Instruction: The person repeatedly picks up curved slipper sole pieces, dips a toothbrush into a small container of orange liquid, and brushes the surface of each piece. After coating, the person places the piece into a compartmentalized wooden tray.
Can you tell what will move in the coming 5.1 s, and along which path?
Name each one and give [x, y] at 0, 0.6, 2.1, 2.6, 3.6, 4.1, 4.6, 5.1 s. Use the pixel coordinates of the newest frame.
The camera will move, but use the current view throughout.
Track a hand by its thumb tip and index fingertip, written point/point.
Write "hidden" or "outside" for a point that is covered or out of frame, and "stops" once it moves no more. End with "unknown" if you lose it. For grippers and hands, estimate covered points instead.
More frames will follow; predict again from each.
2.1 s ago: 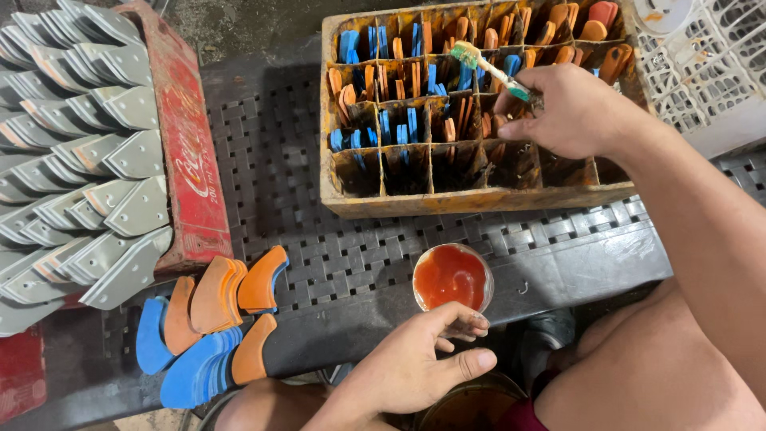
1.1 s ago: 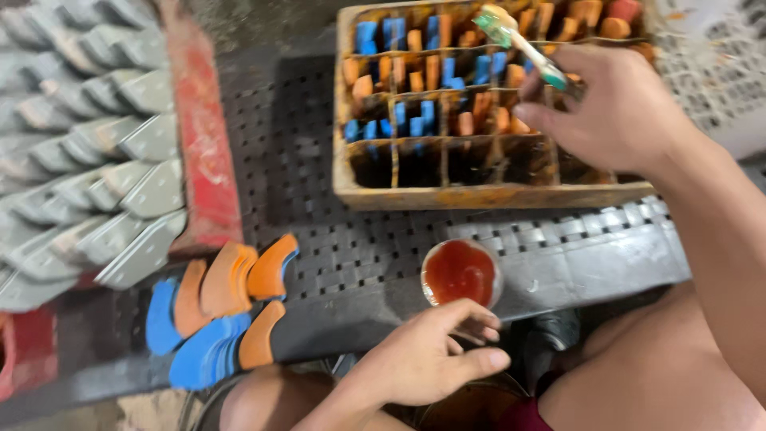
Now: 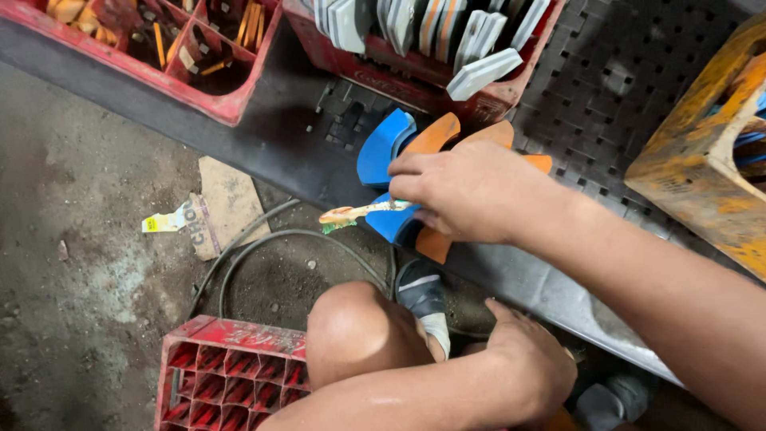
green and white toothbrush: [365, 212] [445, 167] outside outside outside outside [693, 386] [658, 401]
curved orange sole pieces: [491, 135] [459, 180] outside outside outside outside outside outside
left hand: [532, 412]/[543, 360] [535, 412]/[538, 363] [763, 360]/[746, 348] outside/[763, 347] outside outside outside outside
right hand: [419, 216]/[401, 193] [522, 172]/[472, 149] outside outside outside outside outside/[719, 409] outside/[685, 423]

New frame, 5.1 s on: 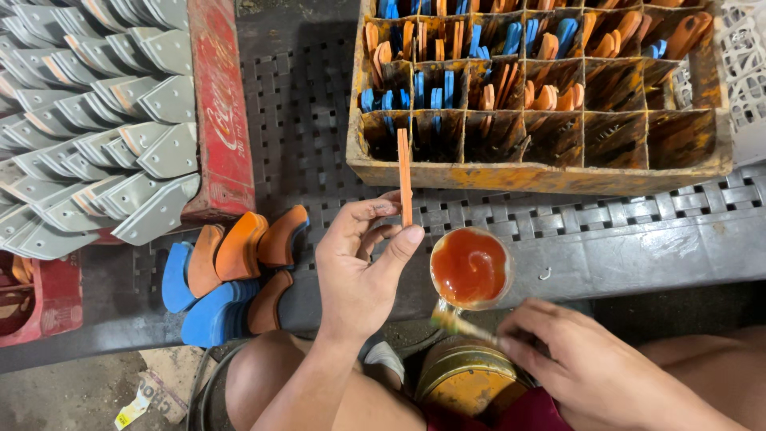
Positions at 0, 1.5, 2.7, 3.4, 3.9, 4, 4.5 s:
green and white toothbrush: [473, 330] [550, 196] [516, 252] [556, 197] [500, 295] [525, 298] [550, 267]
curved orange sole pieces: [405, 177] [464, 226] [472, 226] [484, 236] [481, 254] [477, 248] [457, 239]
left hand: [416, 231]/[396, 209] [444, 270]/[446, 231] [457, 269]/[443, 210] [453, 271]/[453, 220] [436, 288]/[470, 221] [455, 276]/[451, 203] [462, 270]/[476, 241]
right hand: [506, 344]/[505, 335] [568, 217]/[571, 205] [532, 264]/[530, 243] [575, 216]/[590, 185] [547, 283]/[534, 260] [533, 274]/[551, 267] [509, 302]/[535, 247]

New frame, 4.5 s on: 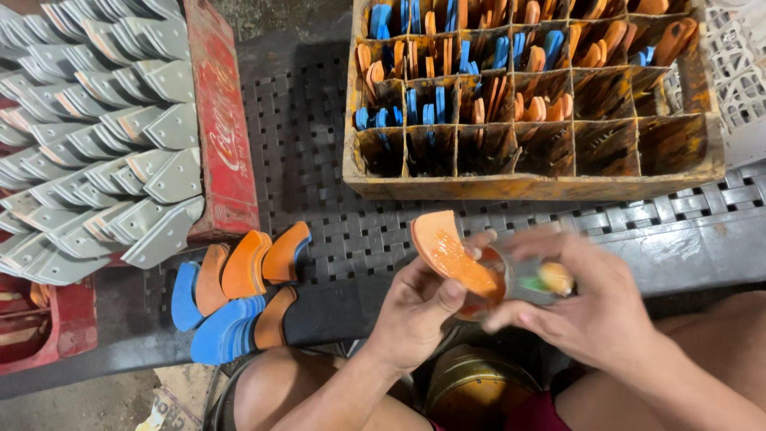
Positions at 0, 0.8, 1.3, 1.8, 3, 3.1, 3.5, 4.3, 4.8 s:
green and white toothbrush: [545, 281] [526, 229] [526, 231] [558, 219] [533, 216] [516, 245] [535, 206] [519, 276] [576, 266]
curved orange sole pieces: [452, 255] [472, 285] [462, 278] [470, 259] [468, 254] [469, 256] [463, 248] [424, 243] [417, 247]
left hand: [457, 286]/[473, 255] [461, 319]/[497, 311] [454, 311]/[487, 297] [474, 294]/[460, 257] [447, 285]/[442, 247] [447, 284]/[443, 246] [445, 284]/[436, 244] [425, 279]/[445, 237] [428, 283]/[443, 223]
right hand: [505, 317]/[529, 262] [547, 243]/[546, 227] [547, 255]/[559, 240] [570, 228]/[585, 204] [542, 233]/[558, 206] [534, 254]/[550, 232] [550, 222]/[569, 202] [460, 308]/[469, 276] [468, 270]/[471, 239]

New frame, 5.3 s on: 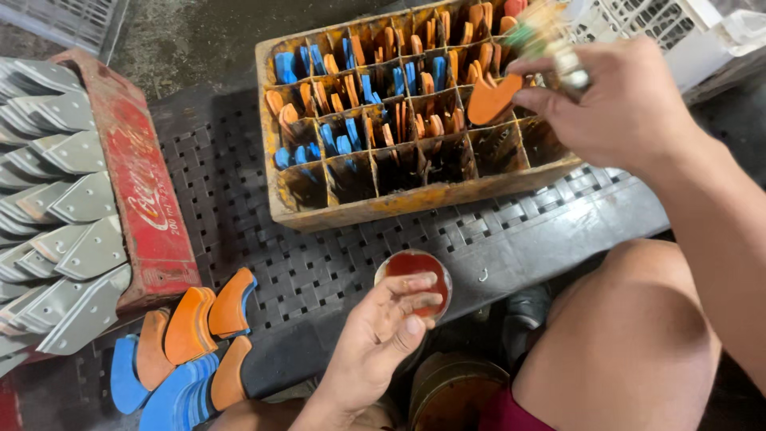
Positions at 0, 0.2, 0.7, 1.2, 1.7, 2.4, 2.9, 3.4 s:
green and white toothbrush: [553, 50] [500, 69] [457, 59] [456, 54] [436, 107] [152, 371] outside [122, 412]
curved orange sole pieces: [492, 98] [481, 103] [476, 102] hidden hidden hidden hidden hidden
curved blue sole pieces: [165, 400] [165, 400] [165, 400] [165, 400] [165, 400] [165, 400] [157, 414] [141, 419]
left hand: [419, 317]/[426, 282] [426, 323]/[434, 293] [438, 336]/[446, 305] [445, 344]/[450, 309] [462, 388]/[459, 347] [398, 422]/[402, 407] [385, 403]/[390, 390] [372, 373]/[372, 355]
right hand: [528, 92]/[528, 68] [503, 99]/[498, 80] [470, 102]/[477, 84] [468, 87]/[475, 75] [390, 159]/[399, 120] [183, 350]/[155, 353] [179, 401]/[155, 403] [170, 402]/[117, 399]

